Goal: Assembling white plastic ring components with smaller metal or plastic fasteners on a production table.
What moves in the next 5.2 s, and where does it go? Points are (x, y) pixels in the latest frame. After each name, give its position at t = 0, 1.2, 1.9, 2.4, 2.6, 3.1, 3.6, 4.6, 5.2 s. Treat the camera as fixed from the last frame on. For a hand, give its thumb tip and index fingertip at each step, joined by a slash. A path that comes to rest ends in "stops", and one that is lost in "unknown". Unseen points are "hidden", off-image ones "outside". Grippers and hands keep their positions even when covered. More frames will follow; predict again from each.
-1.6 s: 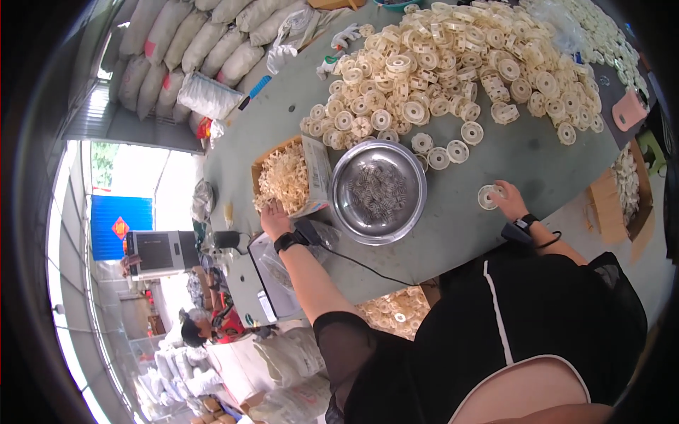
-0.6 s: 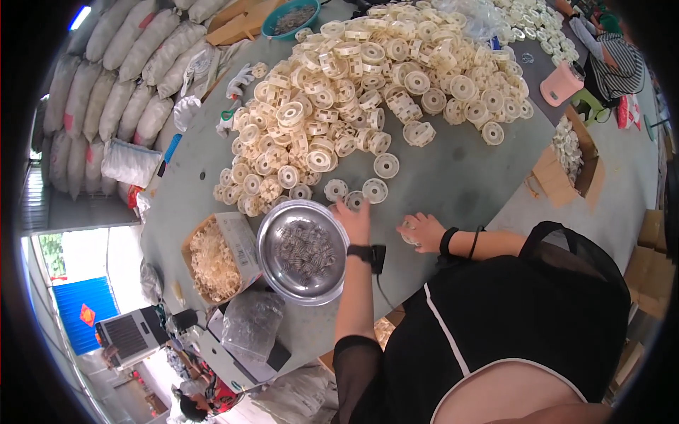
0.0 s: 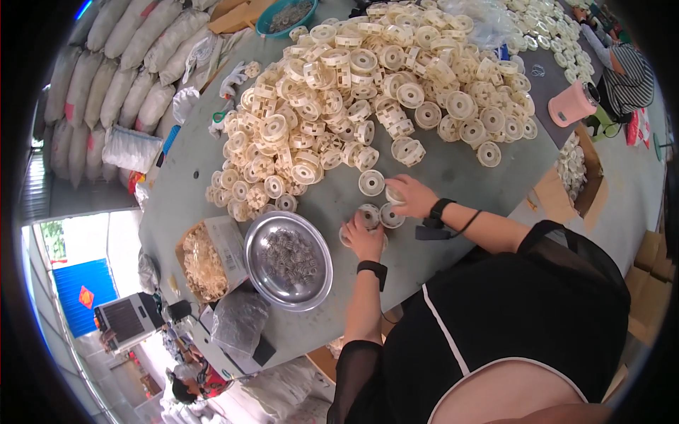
bunch of white plastic rings and caps: (373, 216) (381, 224) (374, 229) (383, 271) (373, 316) hidden hidden hidden hidden
white plastic wheel housing: (371, 182) (371, 182) (371, 182) (371, 182) (371, 182) (371, 182) (371, 182) (449, 209) (452, 221)
left hand: (379, 226)/(356, 213) (396, 246)/(373, 232) (367, 237)/(363, 229) (373, 283)/(373, 269) (369, 328)/(366, 312) (360, 375)/(364, 372) (375, 298)/(376, 293) (439, 207)/(449, 207) (443, 218)/(434, 208)
right hand: (395, 211)/(388, 181) (383, 214)/(379, 192) (386, 224)/(381, 212) (382, 258)/(378, 256) (370, 304)/(366, 304) (358, 347)/(356, 333) (389, 217)/(386, 196) (437, 194)/(428, 203) (435, 198)/(429, 211)

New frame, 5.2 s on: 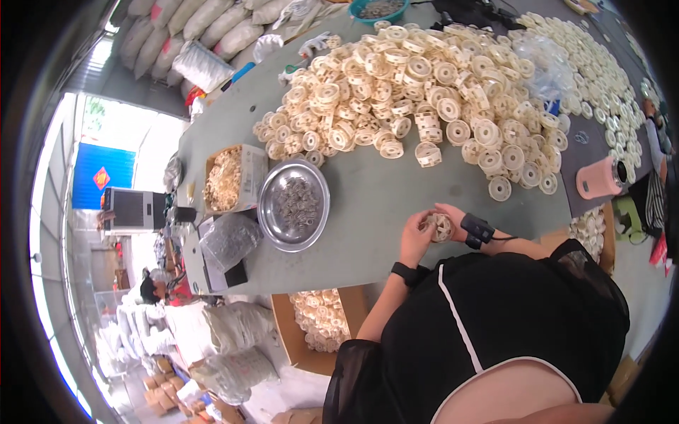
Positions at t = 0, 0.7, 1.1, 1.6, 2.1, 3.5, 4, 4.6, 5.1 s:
white plastic wheel housing: (438, 227) (437, 226) (414, 229) (378, 232) (375, 225) (368, 238) (363, 234) (368, 232) (365, 226)
left hand: (432, 222)/(429, 212) (432, 228)/(431, 211) (413, 234)/(410, 219) (377, 231)/(375, 218) (376, 224)/(372, 214) (365, 238)/(364, 224) (364, 233)/(360, 222) (369, 230)/(371, 220) (365, 231)/(374, 222)
right hand: (435, 205)/(425, 214) (435, 200)/(422, 215) (419, 210)/(411, 225) (378, 211)/(373, 230) (384, 205)/(378, 220) (374, 214)/(368, 229) (370, 213)/(362, 228) (372, 213)/(374, 210) (371, 217)/(373, 207)

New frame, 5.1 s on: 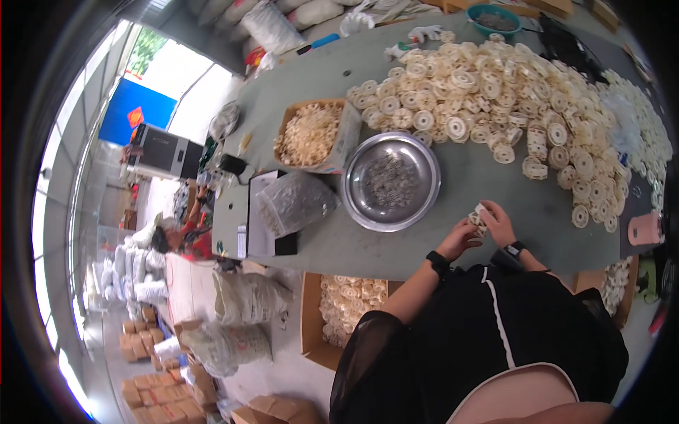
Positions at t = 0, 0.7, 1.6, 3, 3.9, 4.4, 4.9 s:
white plastic wheel housing: (478, 219) (478, 210) (477, 203) hidden (507, 200) stops
white plastic wheel housing: hidden (534, 170) (534, 170) (534, 170) (519, 195) (502, 218) (514, 209)
cream plastic spoked insert: hidden (467, 217) (458, 210) (304, 130) hidden hidden hidden
left hand: (474, 226)/(480, 219) (471, 226)/(468, 216) (459, 214)/(457, 204) (314, 139)/(302, 124) (448, 201)/(453, 184) (501, 222)/(505, 205) (504, 208)/(506, 195)
right hand: (483, 213)/(482, 203) (483, 202)/(475, 201) (474, 201)/(471, 201) (502, 196)/(509, 181) (514, 202)/(518, 189) (511, 210)/(507, 206) (523, 205)/(522, 192)

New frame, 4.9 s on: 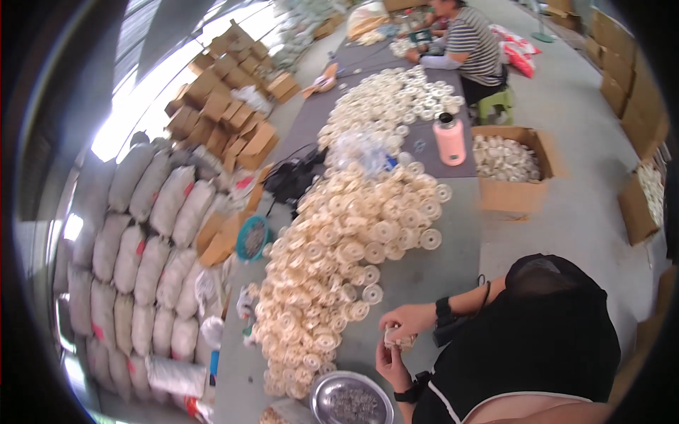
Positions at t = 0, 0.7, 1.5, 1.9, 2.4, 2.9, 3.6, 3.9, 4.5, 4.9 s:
white plastic wheel housing: (396, 338) (266, 385) (383, 365) (384, 362) (385, 365) (388, 366) (392, 353) (391, 343) hidden hidden
cream plastic spoked insert: hidden hidden hidden hidden (397, 375) (401, 373) (396, 368) (413, 363) (390, 382) outside
left hand: (393, 346)/(384, 339) (275, 387)/(253, 384) (369, 368)/(374, 360) (379, 370)/(386, 364) (389, 372)/(390, 365) (353, 409)/(352, 401) (408, 362)/(386, 363) (416, 361)/(413, 360) (375, 384)/(383, 377) outside
right hand: (390, 340)/(383, 329) (279, 400)/(246, 369) (365, 358)/(369, 357) (375, 371)/(373, 358) (381, 378)/(372, 370) (382, 369)/(381, 369) (386, 360)/(387, 353) (394, 355)/(386, 342) (362, 326)/(350, 309) (369, 317)/(353, 305)

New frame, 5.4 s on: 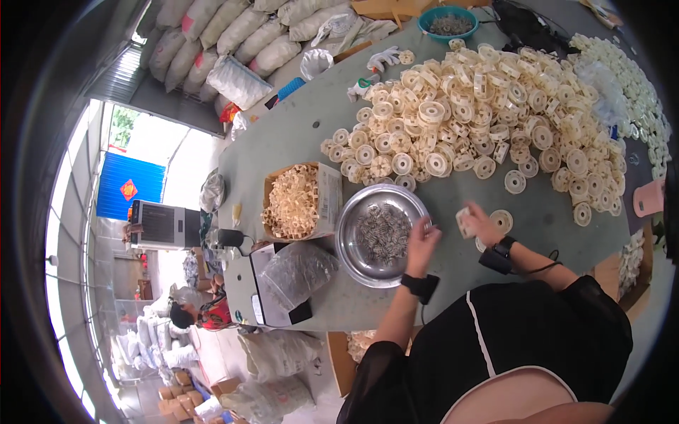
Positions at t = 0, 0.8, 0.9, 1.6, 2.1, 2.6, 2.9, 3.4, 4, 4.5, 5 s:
white plastic wheel housing: (466, 223) (472, 266) (479, 264) (477, 261) (469, 260) (468, 251) (477, 247) (483, 241) (492, 222) (485, 222) (488, 212)
cream plastic spoked insert: hidden hidden hidden hidden hidden (455, 254) (464, 258) (423, 252) (371, 250) (288, 225) hidden
left hand: (433, 230)/(427, 218) (470, 274)/(465, 249) (476, 275)/(471, 249) (471, 271)/(468, 256) (462, 263)/(459, 247) (459, 258)/(455, 240) (464, 262)/(465, 242) (423, 251)/(427, 238) (370, 251)/(373, 251) (293, 222)/(286, 225) (303, 217)/(293, 213)
right hand: (465, 216)/(464, 204) (475, 238)/(463, 258) (477, 241)/(467, 261) (482, 236)/(470, 254) (475, 242)/(464, 248) (475, 230)/(463, 233) (481, 231)/(471, 227) (477, 243)/(476, 225) (488, 220)/(489, 216) (484, 223)/(486, 216) (493, 211)/(499, 199)

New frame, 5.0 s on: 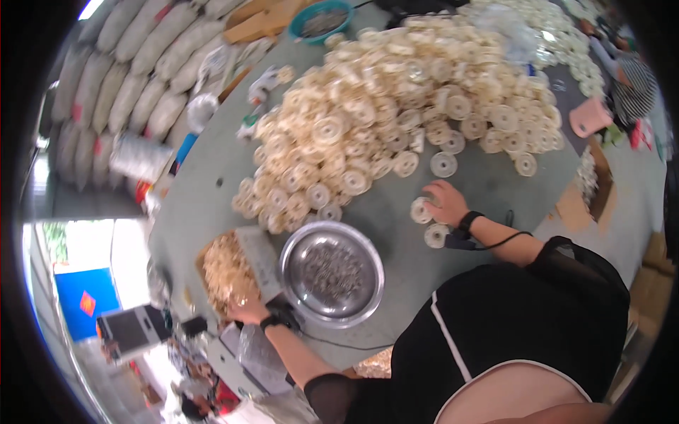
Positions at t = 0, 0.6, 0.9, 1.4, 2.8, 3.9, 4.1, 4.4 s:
white plastic wheel housing: (405, 163) (398, 176) (403, 233) (416, 257) (421, 264) (431, 250) (429, 226) (431, 202)
cream plastic spoked insert: hidden hidden hidden hidden hidden (339, 290) (335, 289) (288, 301)
left hand: (243, 294)/(233, 295) (316, 299)/(296, 302) (388, 259)/(372, 245) (412, 267)/(404, 261) (421, 272)/(411, 262) (337, 291)/(330, 285) (335, 293)/(333, 288) (290, 304)/(291, 303)
right hand: (427, 205)/(427, 189) (399, 189)/(397, 160) (399, 226)/(392, 219) (409, 243)/(403, 251) (415, 266)/(410, 254) (421, 235)/(418, 240) (423, 220)/(419, 215) (423, 205)/(421, 199)

